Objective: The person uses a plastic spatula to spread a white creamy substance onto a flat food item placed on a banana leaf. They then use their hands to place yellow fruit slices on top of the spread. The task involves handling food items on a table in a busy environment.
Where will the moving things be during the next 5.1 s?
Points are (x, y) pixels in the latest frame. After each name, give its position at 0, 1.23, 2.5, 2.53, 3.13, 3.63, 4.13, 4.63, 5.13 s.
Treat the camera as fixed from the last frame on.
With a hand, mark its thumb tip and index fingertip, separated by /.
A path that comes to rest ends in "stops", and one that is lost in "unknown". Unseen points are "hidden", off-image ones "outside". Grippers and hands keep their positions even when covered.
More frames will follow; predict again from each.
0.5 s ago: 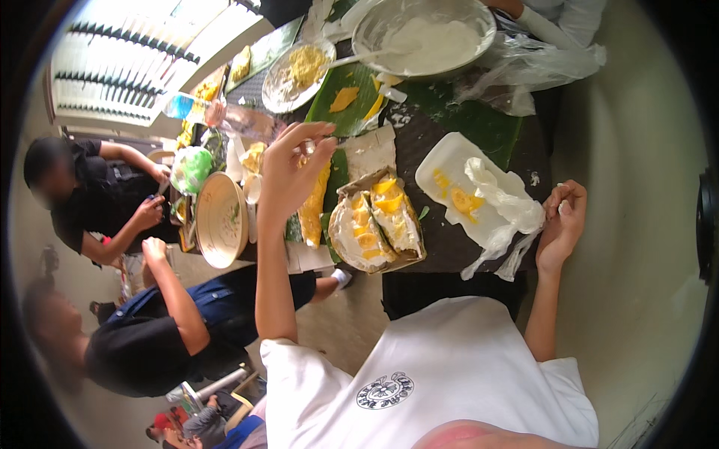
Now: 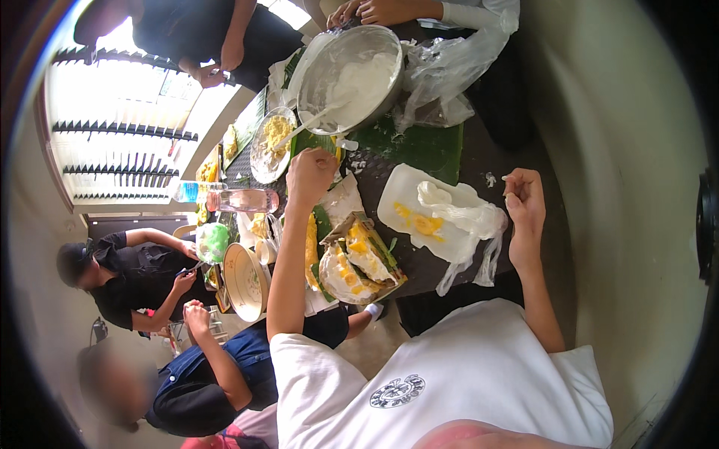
yellow mango slice: hidden (316, 158) (342, 239) (336, 240) (353, 235) (352, 246) (364, 256) (364, 253) (358, 249)
left hand: (332, 159)/(330, 157) (318, 161)/(313, 162) (348, 243)/(345, 234) (343, 241)/(338, 233) (349, 243)/(341, 241) (350, 253)/(334, 249) (326, 248)/(314, 244) (356, 263)/(354, 249) (363, 258)/(356, 247)
right hand: (510, 197)/(509, 181) (509, 203)/(511, 181) (362, 226)/(380, 224) (361, 222)/(382, 225) (362, 223)/(375, 226) (369, 233)/(381, 227) (377, 248)/(383, 240) (387, 244)/(392, 234) (369, 246)/(377, 237)

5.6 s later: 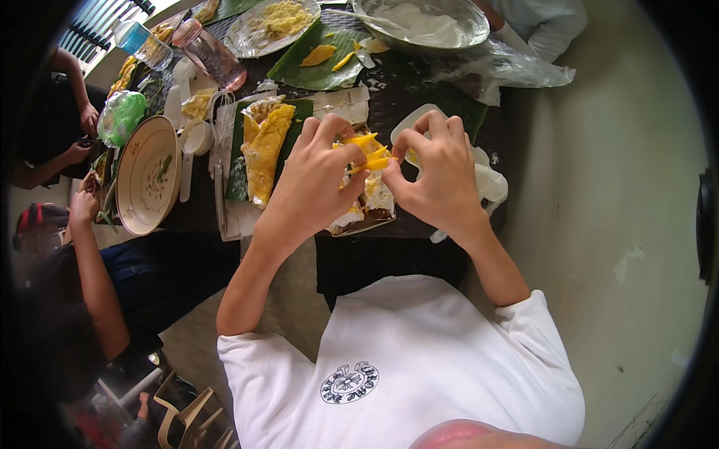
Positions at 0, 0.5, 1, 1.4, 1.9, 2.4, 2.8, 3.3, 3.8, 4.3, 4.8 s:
thin yellow mango slice: (343, 62) (343, 62) (343, 62) (343, 62) (343, 62) (343, 62) (343, 62) (340, 57) (341, 54) (392, 131) (388, 161)
left hand: (360, 175)/(359, 163) (357, 182)/(364, 168) (358, 180)/(365, 172) (360, 180)/(365, 176) (342, 176)/(360, 164) (307, 106)/(321, 88) (329, 71)/(326, 60) (330, 62)/(323, 58) (334, 61)/(324, 56) (366, 141)/(370, 128) (367, 165)/(371, 148)
right hand: (396, 165)/(406, 157) (391, 170)/(401, 160) (392, 174)/(399, 158) (393, 175)/(398, 157) (424, 162)/(425, 142) (524, 178)/(526, 159) (522, 195)/(523, 180) (518, 197)/(520, 182) (512, 153)/(504, 138) (408, 117)/(407, 149) (389, 142)/(399, 160)

